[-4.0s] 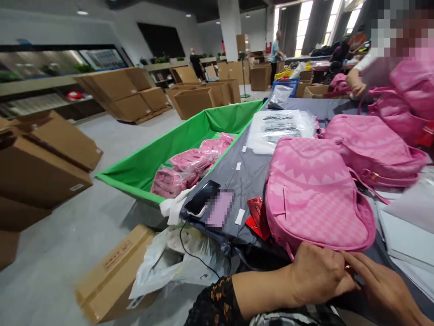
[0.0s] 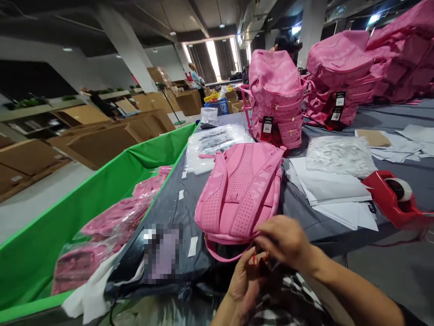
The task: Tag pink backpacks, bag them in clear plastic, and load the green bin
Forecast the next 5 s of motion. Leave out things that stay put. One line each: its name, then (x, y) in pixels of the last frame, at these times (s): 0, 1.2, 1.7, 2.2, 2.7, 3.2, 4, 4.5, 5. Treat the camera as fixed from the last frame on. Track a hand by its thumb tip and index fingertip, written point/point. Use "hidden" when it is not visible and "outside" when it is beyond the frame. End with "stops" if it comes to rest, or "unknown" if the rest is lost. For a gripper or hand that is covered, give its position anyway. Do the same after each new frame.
black and red hang tag: (256, 260) (255, 266) (253, 272) (253, 277) (269, 264) (260, 265) (257, 266) (250, 273) (246, 274)
translucent white wrapping sheet: hidden (321, 255) (302, 275) (307, 237) (263, 245) (251, 259) (254, 245) (253, 241) (253, 238)
left hand: (261, 237)/(268, 242) (320, 274)/(303, 239) (252, 254)/(248, 245) (249, 241)/(251, 245) (272, 259)/(265, 247) (239, 245)/(242, 246) unknown
right hand: (253, 240)/(251, 234) (313, 237)/(319, 247) (289, 241)/(286, 242) (298, 217)/(295, 216) (247, 231)/(262, 236) (246, 237)/(254, 237) (251, 227)/(254, 223) (244, 239)/(242, 239) (249, 248)/(243, 246)

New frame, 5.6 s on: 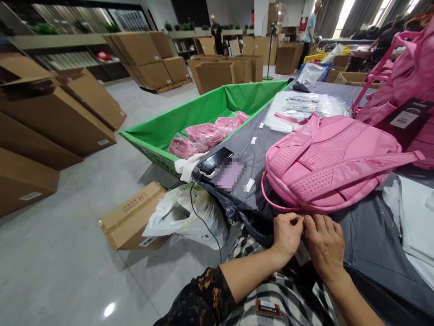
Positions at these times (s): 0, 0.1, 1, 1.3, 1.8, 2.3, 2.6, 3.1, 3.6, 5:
black and red hang tag: (302, 254) (304, 254) (313, 255) (308, 259) (311, 263) (304, 262) (305, 262) (309, 266) (310, 262) (304, 260)
translucent white wrapping sheet: hidden hidden (315, 232) (318, 238) (325, 280) (327, 285) (329, 288) (333, 295) (324, 282) (325, 271)
left hand: (304, 217)/(309, 225) (306, 220)/(315, 226) (314, 220)/(309, 217) (316, 219)/(311, 221) (315, 220)/(307, 220) (313, 223)/(301, 221) (314, 224)/(302, 221) (323, 226)/(307, 221) (324, 224)/(316, 219) (314, 214)/(311, 212)
right hand: (309, 222)/(304, 221) (305, 226)/(304, 220) (326, 237)/(316, 216) (326, 256)/(317, 242) (331, 315)/(324, 309) unknown

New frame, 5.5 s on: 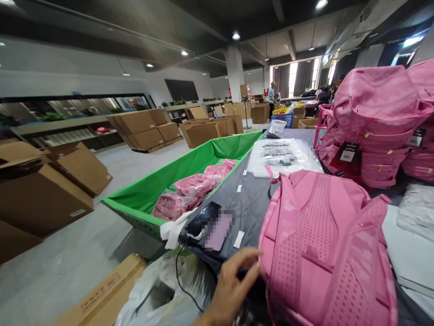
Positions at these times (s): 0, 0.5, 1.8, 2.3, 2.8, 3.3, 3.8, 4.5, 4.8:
pink patterned backpack: (325, 254) (322, 235) (313, 235) (318, 229) (317, 226) (322, 236) (309, 236) (305, 220) (301, 236)
left hand: (260, 261)/(264, 252) (282, 177)/(277, 175) (294, 171)/(292, 170) (345, 199)/(348, 196) (344, 202)/(342, 206) (362, 189)/(369, 188) unknown

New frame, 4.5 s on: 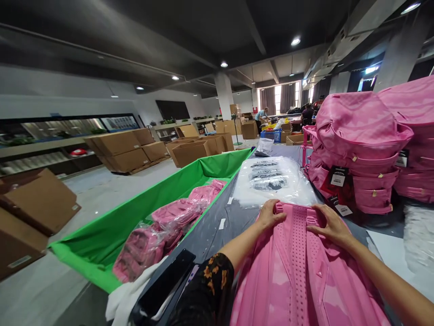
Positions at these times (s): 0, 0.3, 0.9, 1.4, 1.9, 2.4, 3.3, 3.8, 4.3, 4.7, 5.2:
pink patterned backpack: (302, 272) (298, 303) outside (305, 297) (308, 278) (299, 293) (296, 278) outside (294, 275) (271, 244) (271, 244)
left hand: (285, 216)/(282, 205) (269, 234)/(273, 218) (287, 230)/(279, 224) (300, 245)/(286, 223) (302, 232)/(296, 221) (297, 243)/(298, 239) (307, 302)/(311, 291) outside/(302, 295) (302, 249)/(295, 224) (299, 253)/(294, 226) (301, 250)/(294, 227)
right hand: (306, 225)/(307, 209) (300, 239)/(301, 227) (296, 232)/(299, 226) (309, 218)/(303, 211) (310, 217)/(307, 209) (286, 277)/(283, 258) outside (293, 270)/(281, 263) (301, 222)/(294, 213) (277, 192)/(279, 193) (264, 201)/(263, 203)

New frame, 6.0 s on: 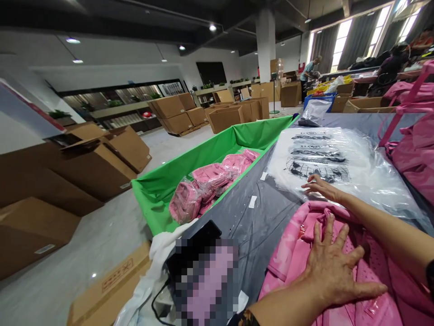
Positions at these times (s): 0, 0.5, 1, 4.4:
pink patterned backpack: (342, 276) (342, 276) (342, 276) outside
clear printed plastic bag: (325, 163) (322, 164) (371, 141) hidden
left hand: (387, 291)/(369, 244) (390, 293)/(369, 244) (386, 289)/(368, 242) (237, 285)/(242, 270)
right hand: (301, 190)/(298, 190) (305, 186)/(310, 191) outside/(430, 90) unknown

